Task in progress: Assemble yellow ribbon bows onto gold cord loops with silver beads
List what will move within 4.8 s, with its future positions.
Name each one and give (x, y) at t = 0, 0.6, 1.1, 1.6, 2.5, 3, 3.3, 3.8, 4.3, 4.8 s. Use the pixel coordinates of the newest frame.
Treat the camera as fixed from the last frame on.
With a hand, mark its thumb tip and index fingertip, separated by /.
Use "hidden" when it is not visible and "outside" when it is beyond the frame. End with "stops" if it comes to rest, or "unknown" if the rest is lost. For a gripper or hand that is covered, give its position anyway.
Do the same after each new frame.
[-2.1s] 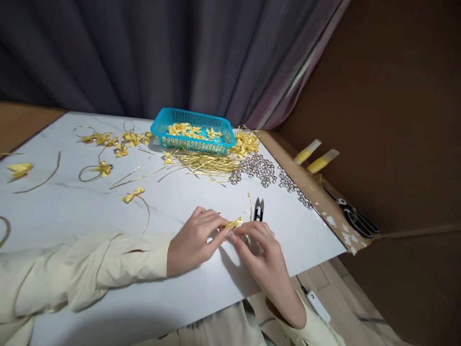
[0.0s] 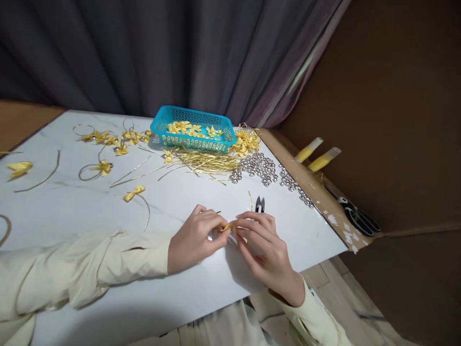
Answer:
yellow ribbon bow with silver bead: (229, 227) (231, 226) (231, 224) (230, 226) (229, 222) (230, 227) (233, 234) (236, 243) (237, 248) (236, 248)
left hand: (228, 230)/(226, 235) (229, 228)/(227, 235) (229, 227)/(227, 235) (228, 228)/(227, 235) (226, 229)/(228, 232) (228, 231)/(229, 237) (229, 237)/(231, 242) (229, 241)/(230, 248) (229, 241)/(235, 246) (229, 237)/(232, 245)
right hand: (242, 237)/(234, 238) (244, 235)/(238, 239) (237, 237)/(238, 233) (238, 235)/(235, 217) (236, 229)/(230, 230) (236, 231)/(234, 239) (241, 234)/(237, 244) (246, 241)/(237, 247) (243, 244)/(237, 250) (240, 246)/(237, 247)

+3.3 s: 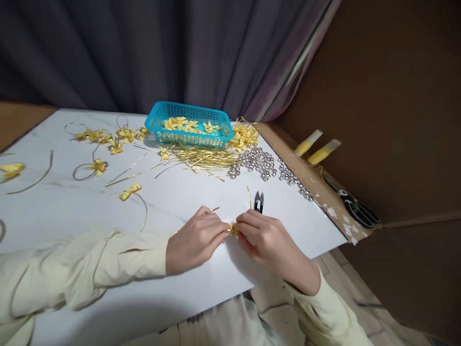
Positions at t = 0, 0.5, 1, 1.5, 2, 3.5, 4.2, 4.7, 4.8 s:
yellow ribbon bow with silver bead: (233, 230) (235, 239) (236, 244) (235, 244) (232, 237) (235, 207) (238, 208) stops
left hand: (228, 233)/(231, 238) (228, 237)/(230, 244) (229, 236)/(235, 242) (228, 233)/(231, 240) (227, 227)/(228, 238) (235, 206)/(233, 213) (235, 209)/(234, 212) stops
right hand: (241, 230)/(237, 239) (245, 236)/(236, 243) (243, 240)/(237, 245) (240, 242)/(236, 242) (237, 238)/(234, 241) (225, 223)/(229, 220) (229, 222)/(231, 233) (228, 222)/(226, 234) (229, 221)/(227, 234)

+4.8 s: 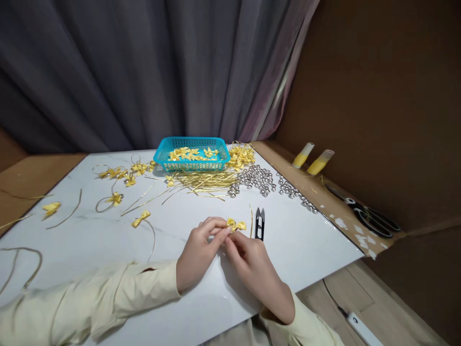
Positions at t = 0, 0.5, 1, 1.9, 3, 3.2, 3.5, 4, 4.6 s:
yellow ribbon bow with silver bead: (236, 226) (235, 225) (235, 229) (232, 240) (230, 231) (230, 232) stops
left hand: (229, 230)/(232, 232) (232, 230)/(231, 232) (232, 234)/(232, 238) (230, 242)/(234, 246) (227, 234)/(228, 242) (226, 235)/(229, 241) (226, 238)/(229, 240) (228, 236)/(232, 239) (230, 238)/(232, 242)
right hand: (228, 240)/(228, 253) (230, 238)/(227, 251) (243, 240)/(242, 246) (245, 239)/(235, 246) (246, 240)/(237, 237) (242, 237)/(238, 241) (238, 242)/(240, 245) (237, 240)/(234, 239) (240, 238)/(237, 237)

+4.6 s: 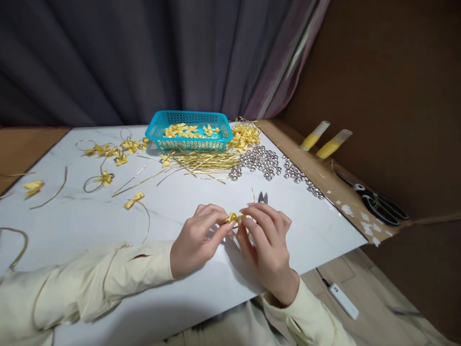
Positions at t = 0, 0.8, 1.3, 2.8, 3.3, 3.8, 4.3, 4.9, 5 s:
yellow ribbon bow with silver bead: (235, 219) (238, 227) (240, 240) (237, 228) (230, 216) (229, 215) (234, 220) (239, 215) (241, 214)
left hand: (230, 224)/(233, 228) (234, 231)/(233, 242) (236, 242)/(231, 255) (234, 230)/(233, 241) (228, 218)/(229, 225) (235, 220)/(233, 223) (234, 211)/(234, 226) (236, 210)/(235, 219) (235, 209)/(235, 220)
right hand: (242, 225)/(239, 224) (249, 228)/(245, 236) (247, 236)/(250, 245) (247, 231)/(251, 240) (238, 234)/(241, 229) (232, 225)/(231, 227) (240, 228)/(233, 231) (244, 229)/(242, 238) (243, 232)/(241, 238)

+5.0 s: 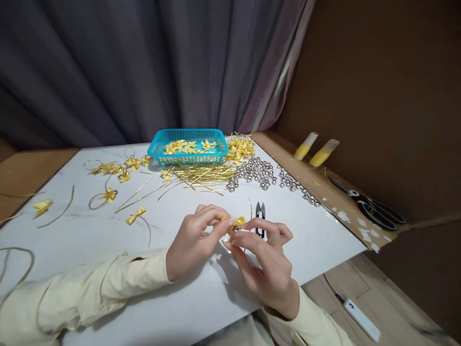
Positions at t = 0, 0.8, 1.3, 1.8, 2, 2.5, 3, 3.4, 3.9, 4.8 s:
yellow ribbon bow with silver bead: (236, 224) (233, 239) (239, 248) (239, 253) (237, 249) (236, 250) (235, 249) (238, 250) (237, 244) (235, 241)
left hand: (230, 220)/(231, 230) (233, 236)/(233, 246) (237, 245)/(235, 256) (238, 247)/(235, 258) (236, 245)/(233, 256) (236, 246)/(234, 255) (234, 241)/(232, 250) (236, 244)/(231, 254) (237, 238)/(238, 242) (240, 237)/(238, 239)
right hand: (238, 241)/(236, 248) (234, 231)/(239, 242) (239, 232)/(247, 242) (238, 229)/(249, 243) (234, 235)/(245, 246) (232, 234)/(244, 246) (229, 235)/(234, 253) (241, 209)/(252, 233) (228, 226)/(239, 244) (228, 223)/(244, 238)

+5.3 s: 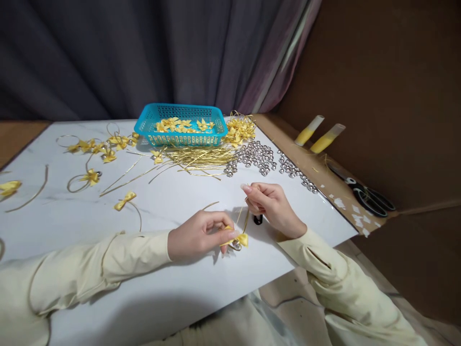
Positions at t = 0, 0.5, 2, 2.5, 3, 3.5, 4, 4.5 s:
yellow ribbon bow with silver bead: (236, 238) (235, 232) (234, 242) (234, 241) (232, 241) (231, 232) (226, 222) (228, 218)
small black thread snips: (258, 215) (258, 215) (258, 215) (258, 215) (258, 215) (258, 210) (271, 199) (255, 224)
left hand: (243, 235)/(231, 241) (234, 231)/(231, 239) (235, 239)/(231, 244) (241, 226)/(242, 236) (240, 229)/(239, 238) (237, 218)/(235, 223) (232, 209)/(231, 216) (230, 207)/(228, 214)
right hand: (244, 187)/(260, 204) (237, 192)/(258, 212) (235, 198)/(256, 207) (232, 187)/(239, 185) (231, 186)/(235, 183) (252, 198)/(258, 205) (280, 206)/(272, 207) (245, 229)/(246, 232)

